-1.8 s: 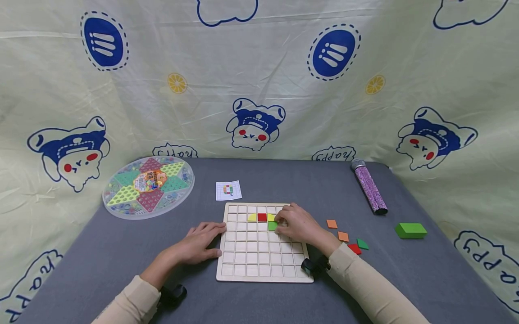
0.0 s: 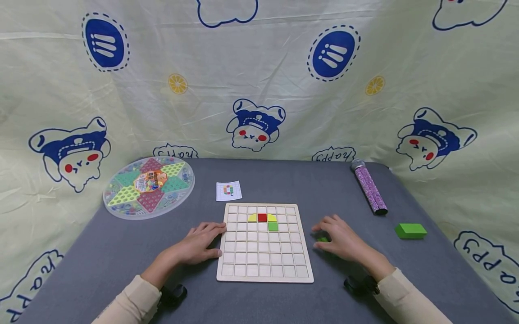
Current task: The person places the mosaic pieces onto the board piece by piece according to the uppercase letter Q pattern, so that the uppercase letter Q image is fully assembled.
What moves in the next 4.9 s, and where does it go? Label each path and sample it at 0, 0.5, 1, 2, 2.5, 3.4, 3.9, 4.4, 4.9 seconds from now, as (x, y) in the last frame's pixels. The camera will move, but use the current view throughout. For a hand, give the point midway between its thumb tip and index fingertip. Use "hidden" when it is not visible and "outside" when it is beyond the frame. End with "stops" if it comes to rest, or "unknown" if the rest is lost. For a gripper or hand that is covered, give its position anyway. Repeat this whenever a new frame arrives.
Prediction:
light green square tile: (323, 240) (323, 240) (324, 243) (324, 244) (322, 242) (306, 233) (290, 232) (279, 228) (274, 229)
right hand: (321, 237) (328, 241) (331, 242) (335, 243) (334, 242) (317, 233) (302, 231) (292, 227) (287, 229)

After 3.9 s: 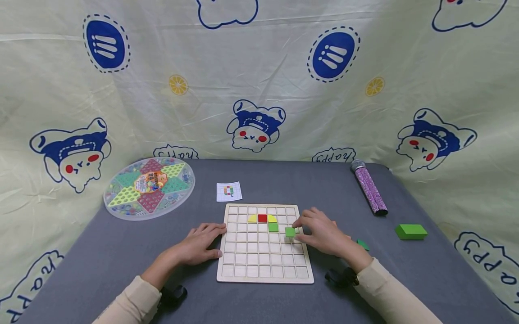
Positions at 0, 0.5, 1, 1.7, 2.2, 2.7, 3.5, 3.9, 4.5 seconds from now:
light green square tile: (290, 232) (279, 229) (274, 230) (274, 234) stops
right hand: (302, 231) (293, 228) (287, 229) (286, 235) (285, 236) (286, 234) (304, 224) (316, 223) (335, 223)

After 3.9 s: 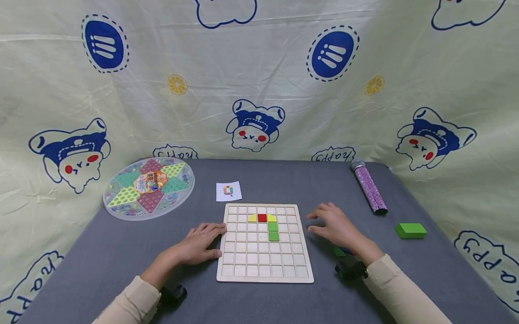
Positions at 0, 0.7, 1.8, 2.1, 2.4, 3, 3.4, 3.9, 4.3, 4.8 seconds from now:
orange square tile: (332, 224) (332, 224) (331, 224) (332, 225) (332, 225) (329, 224) (315, 223) (296, 226) (280, 225) (266, 224)
right hand: (316, 222) (334, 222) (340, 224) (342, 225) (342, 226) (340, 224) (326, 224) (306, 226) (290, 225) (277, 225)

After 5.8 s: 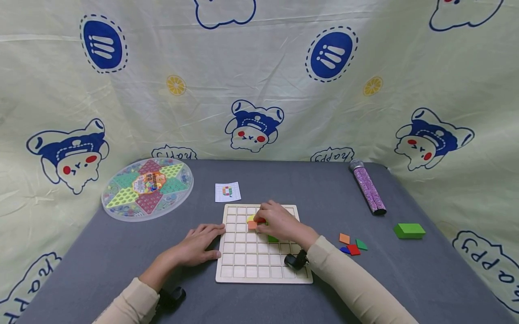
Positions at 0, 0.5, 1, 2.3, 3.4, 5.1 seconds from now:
right hand: (264, 224) (264, 225) (263, 226) (300, 226) (340, 233) (354, 239)

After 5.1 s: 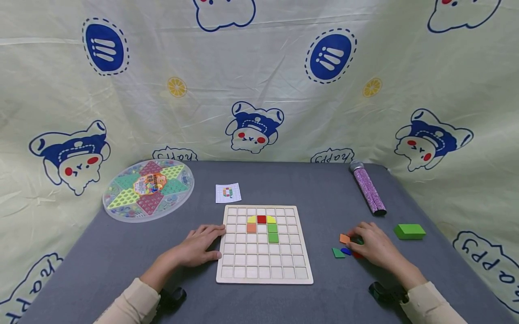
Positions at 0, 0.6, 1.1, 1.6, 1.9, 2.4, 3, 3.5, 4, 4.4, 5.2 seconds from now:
orange square tile: (345, 238) (341, 237) (328, 233) (307, 230) (294, 227) (277, 225) (264, 226) (256, 230) (252, 234) stops
right hand: (354, 239) (351, 237) (338, 232) (317, 229) (305, 227) (288, 225) (276, 226) (268, 229) (264, 233) stops

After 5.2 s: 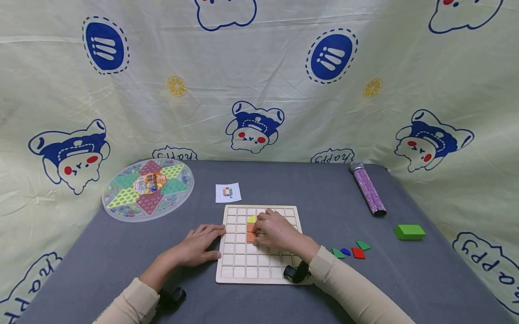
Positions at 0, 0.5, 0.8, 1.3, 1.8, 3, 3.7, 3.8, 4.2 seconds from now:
right hand: (264, 236) (273, 232) (284, 230) (305, 230) (325, 237) (339, 250) (346, 262) (346, 262) (344, 256)

